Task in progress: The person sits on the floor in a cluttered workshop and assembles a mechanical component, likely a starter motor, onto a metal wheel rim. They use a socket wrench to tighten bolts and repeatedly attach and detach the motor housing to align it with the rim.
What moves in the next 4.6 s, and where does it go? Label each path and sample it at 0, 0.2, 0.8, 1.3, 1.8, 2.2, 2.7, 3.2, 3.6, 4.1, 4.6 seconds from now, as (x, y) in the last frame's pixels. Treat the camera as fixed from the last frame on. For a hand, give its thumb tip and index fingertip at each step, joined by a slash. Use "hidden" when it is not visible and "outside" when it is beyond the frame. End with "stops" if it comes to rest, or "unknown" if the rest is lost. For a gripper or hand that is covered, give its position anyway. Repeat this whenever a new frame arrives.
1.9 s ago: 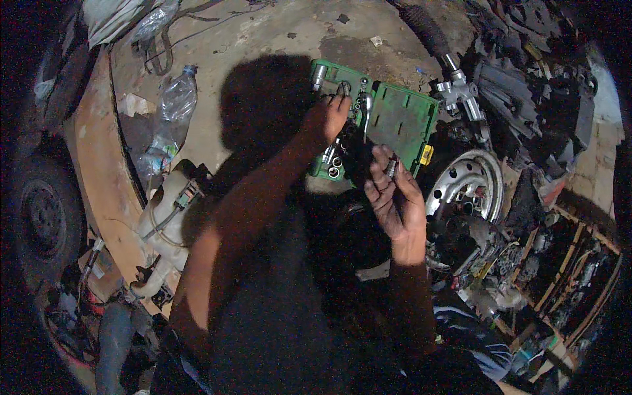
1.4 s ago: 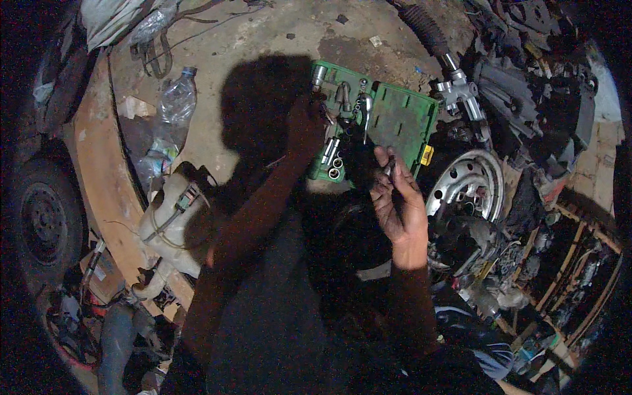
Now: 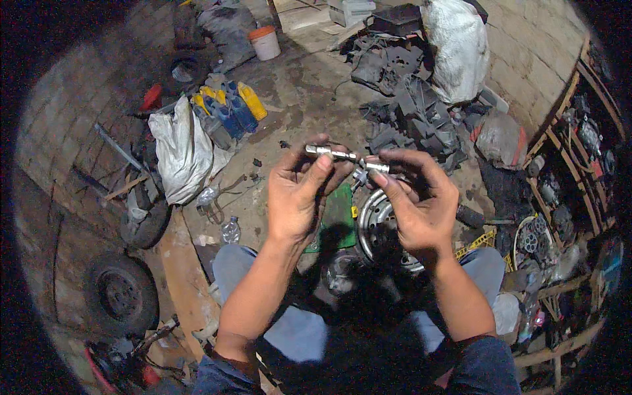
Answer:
small chrome socket: (377, 167) (367, 166) (357, 166) (359, 165) (358, 169) (372, 160) (365, 166) (365, 174) (360, 179) (358, 184) (355, 190)
chrome socket extension bar: (331, 152) (334, 164) (331, 166) (335, 169) (336, 176) (342, 172) (340, 172) (346, 177) (345, 186) (345, 189) (346, 193)
left hand: (327, 155)/(324, 138) (337, 169)/(334, 152) (333, 172)/(330, 158) (339, 175)/(338, 163) (346, 180)/(339, 175) (344, 170)/(348, 179) (333, 165)/(341, 175) (341, 175)/(343, 183) (338, 184)/(344, 193) (345, 189)/(340, 192) (344, 192)/(340, 198)
right hand: (381, 179)/(385, 152) (377, 180)/(379, 158) (368, 174)/(369, 165) (375, 171)/(369, 159) (371, 174)/(368, 165) (378, 162)/(379, 155) (369, 167)/(370, 163) (368, 177)/(369, 171) (365, 185)/(364, 175) (366, 186)/(364, 175) (365, 192)/(364, 182)

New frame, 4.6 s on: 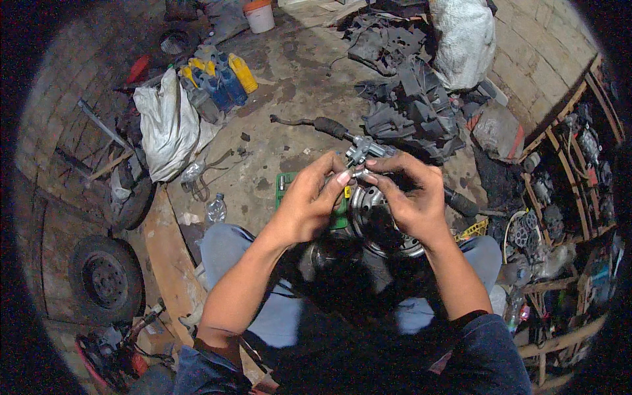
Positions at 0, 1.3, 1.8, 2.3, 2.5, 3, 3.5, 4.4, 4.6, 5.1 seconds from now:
small chrome socket: (362, 174) (362, 187) (361, 175) (361, 180) (359, 180) (363, 188) (366, 185) (440, 195) (453, 208) (443, 210)
chrome socket extension bar: (351, 177) (349, 189) (345, 177) (351, 181) (348, 181) (353, 185) (357, 188) (402, 197) (414, 203) (433, 213)
left hand: (349, 175)/(342, 181) (351, 193)/(338, 184) (342, 182)/(340, 178) (341, 189)/(340, 182) (340, 193)/(342, 183) (332, 218)/(351, 184) (345, 212)/(352, 185) (398, 194)/(402, 201) (413, 201)/(419, 207) (427, 214)/(424, 206)
right hand: (374, 177)/(373, 166) (374, 192)/(373, 182) (371, 180)/(372, 169) (369, 183)/(371, 174) (363, 184)/(365, 182) (369, 189)/(369, 191) (370, 188)/(370, 185) (450, 193)/(437, 186) (466, 208)/(448, 195) (456, 215)/(442, 199)

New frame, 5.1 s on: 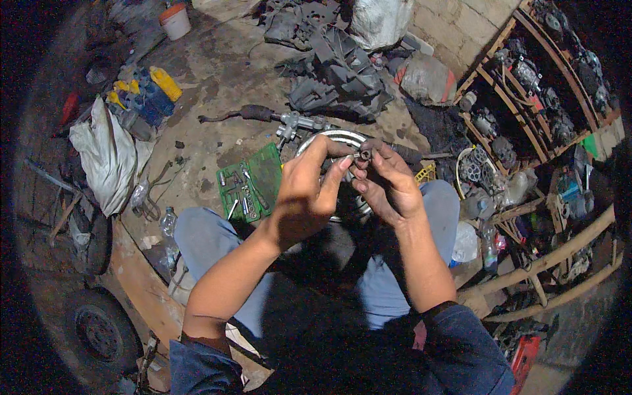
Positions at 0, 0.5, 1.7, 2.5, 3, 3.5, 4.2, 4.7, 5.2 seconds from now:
small chrome socket: (366, 154) (363, 157) (362, 171) (324, 151) (315, 152) (292, 166) hidden hidden hidden
chrome socket extension bar: (354, 157) (351, 160) (346, 171) (314, 151) (306, 151) hidden hidden hidden hidden
left hand: (347, 160)/(343, 153) (342, 162)/(339, 154) (340, 169)/(328, 165) (315, 152)/(309, 147) (308, 149)/(298, 155) (229, 182)/(233, 188) (256, 219)/(259, 220) (254, 209)/(253, 207) (247, 211)/(247, 214)
right hand: (381, 155)/(363, 144) (372, 159)/(360, 148) (359, 175)/(358, 161) (324, 157)/(324, 147) (315, 155)/(316, 148) (294, 165)/(295, 171) (278, 215)/(276, 215) (268, 202)/(267, 203) (267, 200)/(271, 190)

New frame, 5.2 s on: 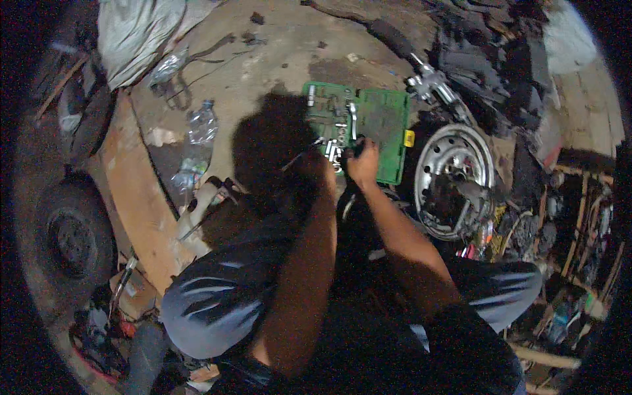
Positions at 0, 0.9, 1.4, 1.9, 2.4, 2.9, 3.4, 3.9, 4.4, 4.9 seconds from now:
gray metal motor housing with pulley: (459, 200) (467, 201) (466, 198) (459, 196) (459, 219) (455, 225) (456, 227) (466, 229) (467, 232) (453, 220)
hammer with chrome pipe handle: hidden hidden hidden hidden hidden hidden hidden (459, 257) (452, 250) (480, 251)
left hand: (315, 148)/(310, 149) (455, 171)/(446, 165) (443, 176)/(435, 171) (444, 178)/(442, 171) (440, 208)/(441, 192) (439, 212)/(433, 201) (442, 215)/(440, 202) (448, 209)/(450, 194) (457, 211)/(453, 205) (441, 205)/(441, 196)
right hand: (352, 151)/(361, 141) (486, 195)/(484, 194) (478, 186)/(477, 185) (474, 186)/(475, 185) (480, 203)/(484, 201) (470, 210)/(473, 214) (468, 212)/(468, 212) (495, 251)/(489, 254) (438, 249)/(452, 246) (471, 246)/(482, 239)

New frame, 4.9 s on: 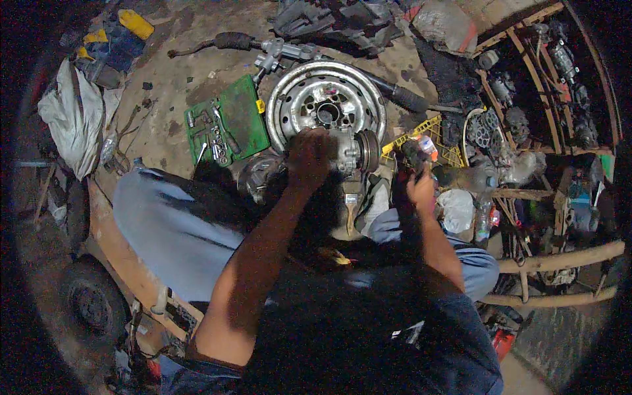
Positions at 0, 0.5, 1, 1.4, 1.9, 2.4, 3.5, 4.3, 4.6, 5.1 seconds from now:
gray metal motor housing with pulley: (342, 152) (343, 152) (338, 153) (340, 152) (344, 152) (341, 154) (333, 151) (350, 134) (348, 139) (342, 144)
hammer with chrome pipe handle: (417, 175) (425, 169) (407, 169) (421, 162) (414, 177) (411, 173) (393, 168) (393, 183) (401, 180) (468, 185)
left hand: (327, 144)/(323, 137) (344, 176)/(329, 125) (346, 179)/(330, 127) (344, 178)/(329, 127) (346, 178)/(331, 128) (346, 175)/(331, 126) (313, 133)/(304, 137) (349, 127)/(338, 96) (343, 131)/(330, 101) (329, 138)/(326, 110)
right hand: (412, 176)/(425, 164) (415, 167)/(410, 140) (407, 170)/(385, 136) (414, 158)/(395, 125) (409, 171)/(388, 136) (407, 167)/(387, 132) (359, 137)/(378, 135) (377, 155)/(381, 162) (390, 152)/(387, 159) (431, 149)/(436, 123)

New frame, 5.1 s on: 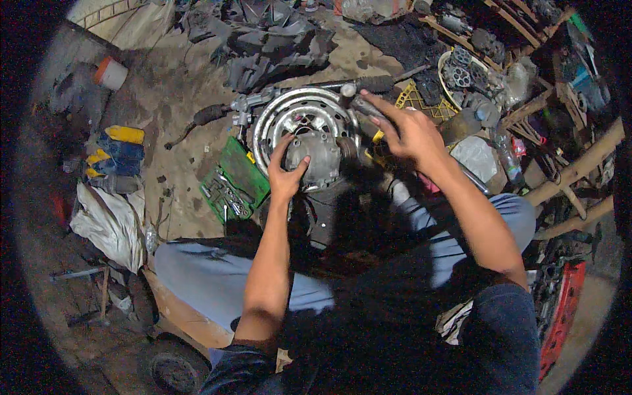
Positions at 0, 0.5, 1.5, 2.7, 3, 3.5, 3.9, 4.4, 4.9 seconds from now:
gray metal motor housing with pulley: (319, 158) (315, 162) (317, 160) (314, 158) (314, 158) (313, 156) (311, 150) (315, 144) (316, 145)
hammer with chrome pipe handle: (412, 136) (393, 161) (400, 167) (401, 176) (399, 178) (406, 180) (395, 176) stops
left hand: (306, 159)/(291, 138) (299, 164)/(287, 146) (301, 159)/(289, 142) (293, 150)/(284, 140) (293, 148)/(284, 138) (291, 142)/(281, 135) (289, 132)/(282, 130) (295, 127)/(286, 124) (294, 125)/(288, 121)
right hand: (379, 122)/(369, 97) (362, 159)/(344, 130) (371, 166)/(360, 140) (373, 177)/(360, 153) (373, 178)/(358, 153) (374, 178)/(357, 153) (366, 178)/(350, 150) (368, 182)/(356, 154) (368, 179)/(357, 150)

